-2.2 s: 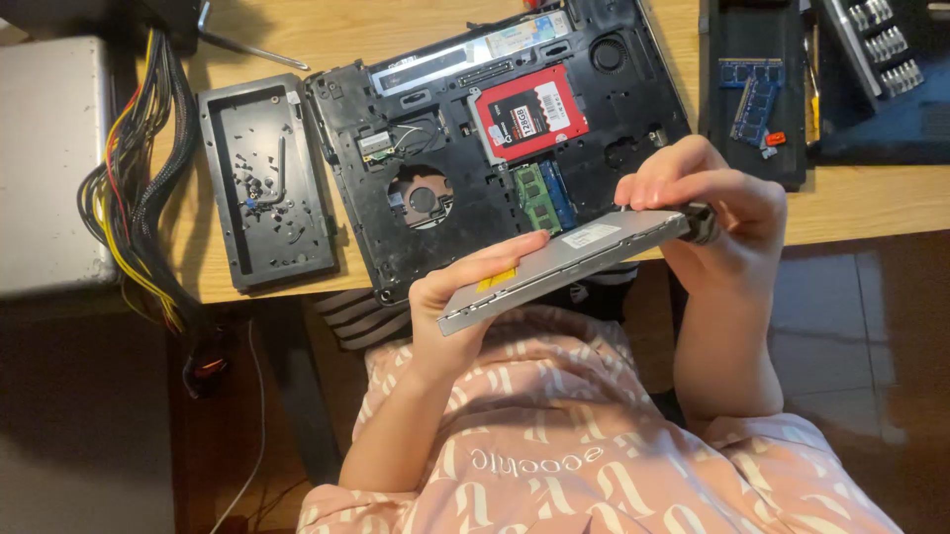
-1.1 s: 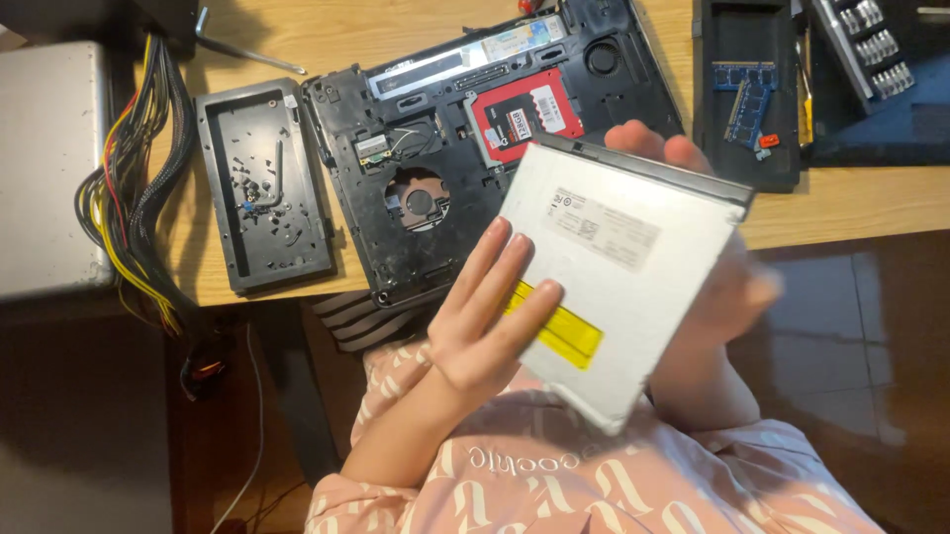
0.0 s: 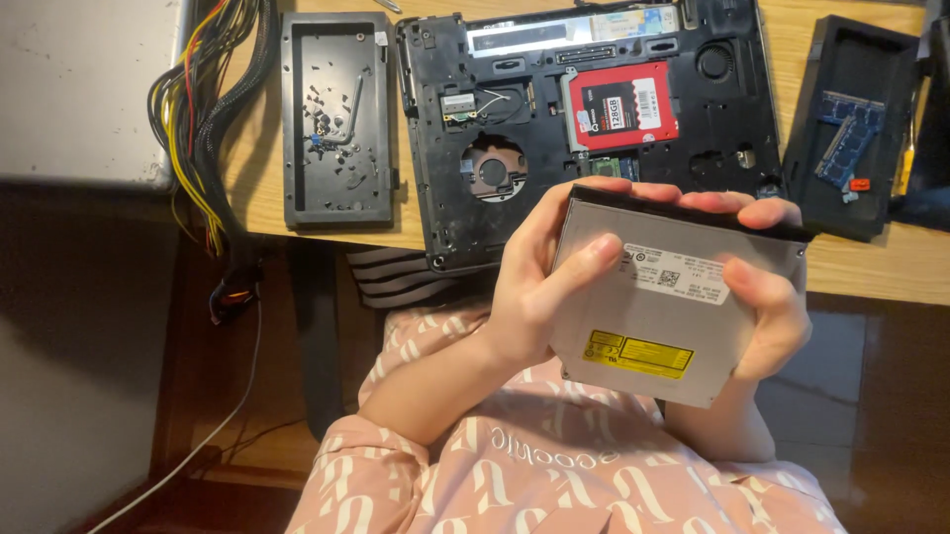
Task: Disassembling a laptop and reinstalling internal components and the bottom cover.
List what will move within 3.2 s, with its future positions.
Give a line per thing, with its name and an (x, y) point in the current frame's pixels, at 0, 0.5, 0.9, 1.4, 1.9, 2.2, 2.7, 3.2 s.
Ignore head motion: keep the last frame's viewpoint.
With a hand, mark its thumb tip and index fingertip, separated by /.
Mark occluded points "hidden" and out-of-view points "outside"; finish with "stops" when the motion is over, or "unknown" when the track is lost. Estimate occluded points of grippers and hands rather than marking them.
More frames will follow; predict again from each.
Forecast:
silver optical drive: (668, 294) (632, 280) (647, 302) (635, 289) (642, 276) (633, 281) (625, 271) (635, 238)
left hand: (606, 244)/(621, 197) (566, 259)/(592, 173) (613, 316)/(610, 221) (575, 273)/(591, 208) (532, 209)/(548, 146) (530, 202)/(545, 155) (542, 202)/(542, 140) (560, 205)/(576, 164)
right hand: (729, 260)/(734, 210) (696, 228)/(699, 188) (692, 224)/(674, 177) (688, 218)/(691, 178) (705, 247)/(752, 207) (704, 256)/(744, 187) (711, 219)/(728, 186) (720, 187)/(750, 130)

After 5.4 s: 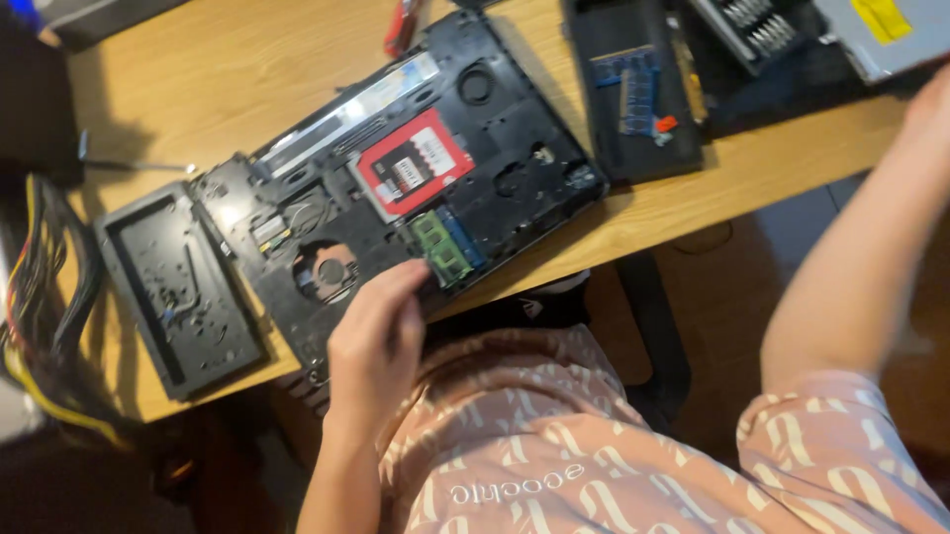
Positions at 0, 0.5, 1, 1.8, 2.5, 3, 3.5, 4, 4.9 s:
black screwdriver bit case: (747, 27) (747, 27) (747, 27) (747, 27) (747, 27) (713, 16) outside (348, 58) (312, 59)
red-handled screwdriver: (401, 27) (401, 27) (401, 27) (401, 27) (401, 27) (401, 27) (401, 27) (394, 23) (382, 17)
black laptop body: (398, 200) (411, 184) (407, 180) (402, 193) stops
left hand: (404, 296)/(410, 265) (435, 308)/(391, 255) (414, 316)/(376, 258) (377, 327)/(361, 275) (376, 326)/(354, 274) (379, 324)/(355, 278) (376, 329)/(352, 278) (384, 340)/(359, 292) (384, 336)/(359, 286)

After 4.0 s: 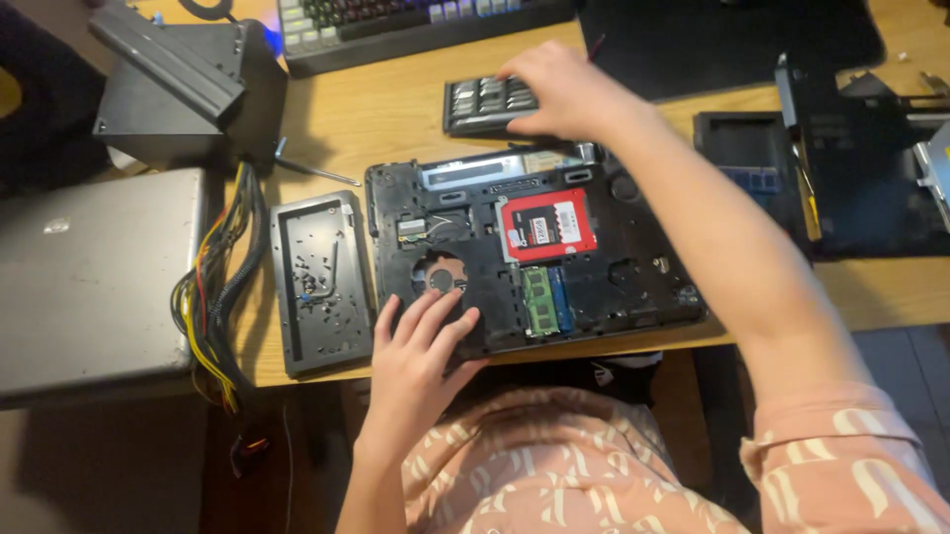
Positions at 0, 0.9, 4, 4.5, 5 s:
silver optical drive: (937, 171) (937, 171) hidden hidden outside
black laptop bottom cover: (868, 166) (868, 166) (654, 67) (689, 88) (661, 89)
black screwdriver bit case: (502, 107) (469, 92) stops
left hand: (477, 362)/(471, 312) (477, 358)/(472, 306) outside (541, 18)/(550, 38) (531, 37)/(540, 45)
right hand: (514, 124)/(505, 71) (563, 90)/(567, 69) unknown

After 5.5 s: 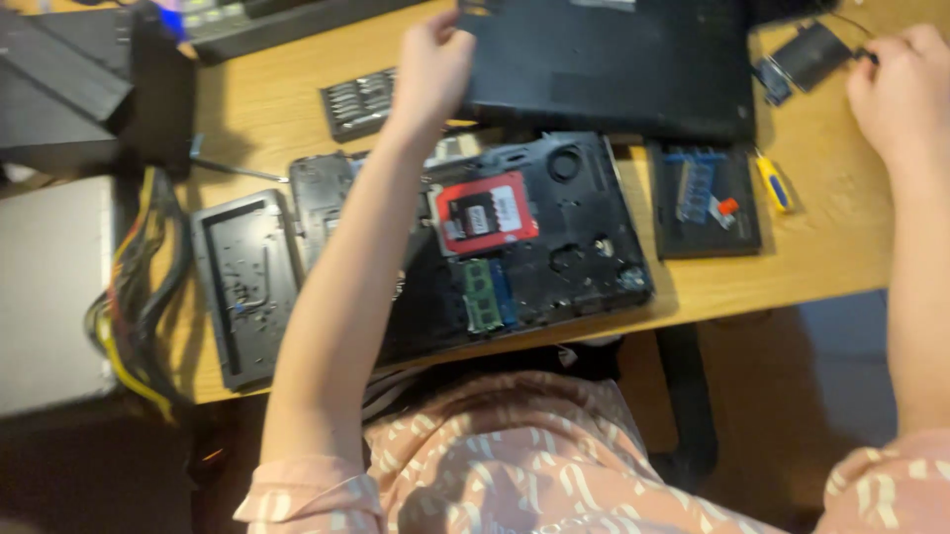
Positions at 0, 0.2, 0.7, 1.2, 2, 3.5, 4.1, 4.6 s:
black laptop bottom cover: (609, 62) (607, 61) (624, 27) stops
left hand: (464, 35)/(457, 9) (470, 51)/(457, 15) (503, 107)/(505, 57) (512, 248)/(533, 211) (543, 306)/(575, 305) (573, 399)/(595, 393) (537, 159)/(529, 136) (688, 215)/(683, 199)
right hand: (874, 77)/(871, 65) (858, 89)/(857, 79) (916, 83)/(916, 68) outside outside outside/(776, 491) (636, 497)/(613, 471) (643, 514)/(616, 483)

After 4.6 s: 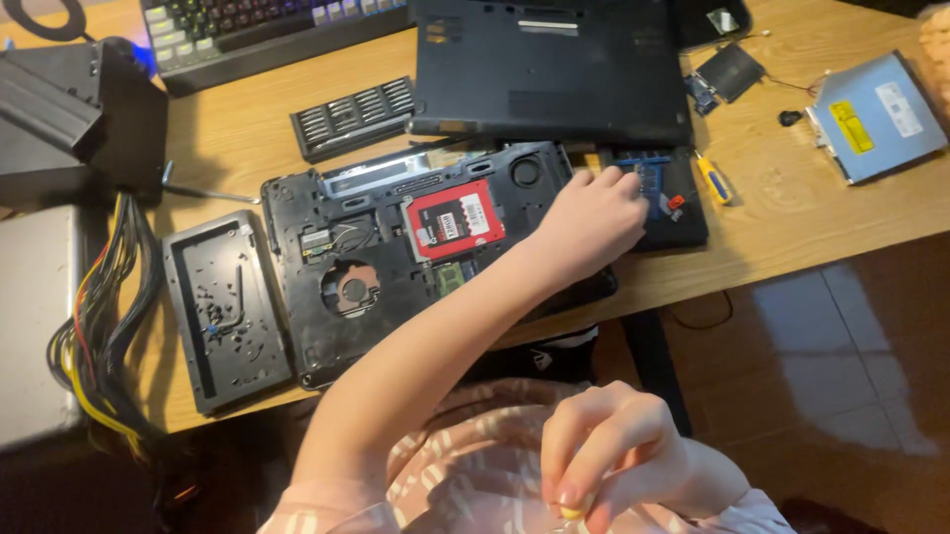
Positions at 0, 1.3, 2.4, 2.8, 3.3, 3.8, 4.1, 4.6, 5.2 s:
black laptop bottom cover: (549, 62) (549, 62) (551, 72) (545, 67) (450, 148) (377, 273) (379, 275) (387, 263) (380, 259)
small yellow snack piece: (572, 510) (694, 460) hidden hidden hidden hidden hidden hidden hidden
left hand: (634, 233)/(628, 218) (691, 64)/(690, 54) (431, 73)/(422, 71) (437, 78)/(447, 74) (301, 210)/(317, 183) (283, 351)/(261, 318) (290, 342)/(262, 316) (314, 339)/(274, 311) (320, 226)/(269, 175)
right hand: (600, 531)/(572, 502) (724, 455)/(695, 447) (648, 470)/(654, 482) (772, 243)/(709, 201) (639, 163)/(652, 114) (547, 268)/(561, 210) (553, 271)/(570, 215) (560, 262)/(579, 214) (509, 195)/(513, 138)

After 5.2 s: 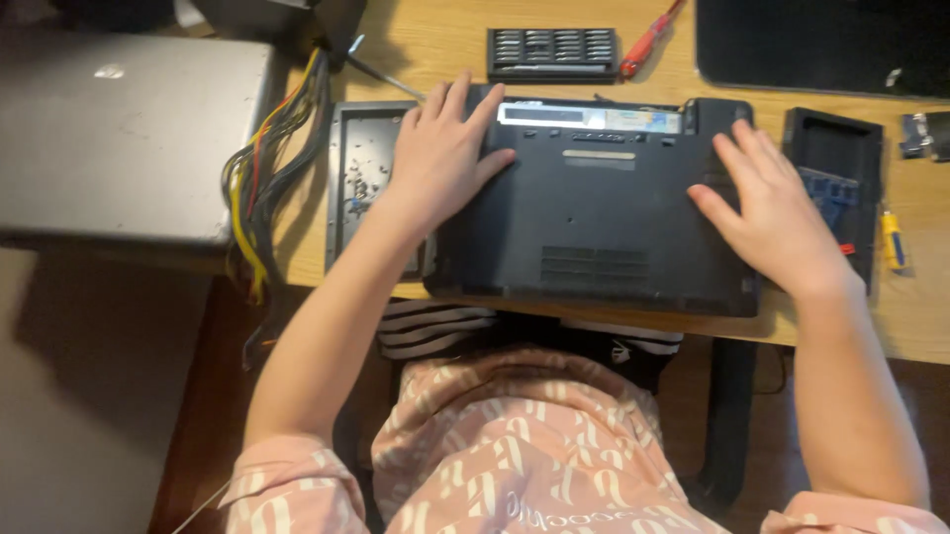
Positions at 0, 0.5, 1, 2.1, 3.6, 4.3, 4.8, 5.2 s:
black laptop bottom cover: (594, 205) (600, 184) (603, 200) (599, 199) (613, 196) (602, 214) (602, 196) (602, 196)
red-handled screwdriver: (644, 46) (644, 46) (644, 46) (644, 46) (644, 46) (644, 46) (644, 46) (690, 39)
left hand: (507, 151)/(488, 82) (514, 143)/(482, 60) (509, 124)/(497, 68) (551, 287)/(580, 251) (553, 186)/(509, 105) (661, 331)/(708, 277) (664, 321)/(709, 273) (548, 263)/(551, 221)
right hand: (701, 193)/(729, 138) (725, 141)/(736, 119) (732, 120)/(731, 91) (611, 324)/(610, 264) (715, 134)/(740, 104) (689, 98)/(698, 97) (692, 53)/(670, 19) (699, 57)/(704, 37)

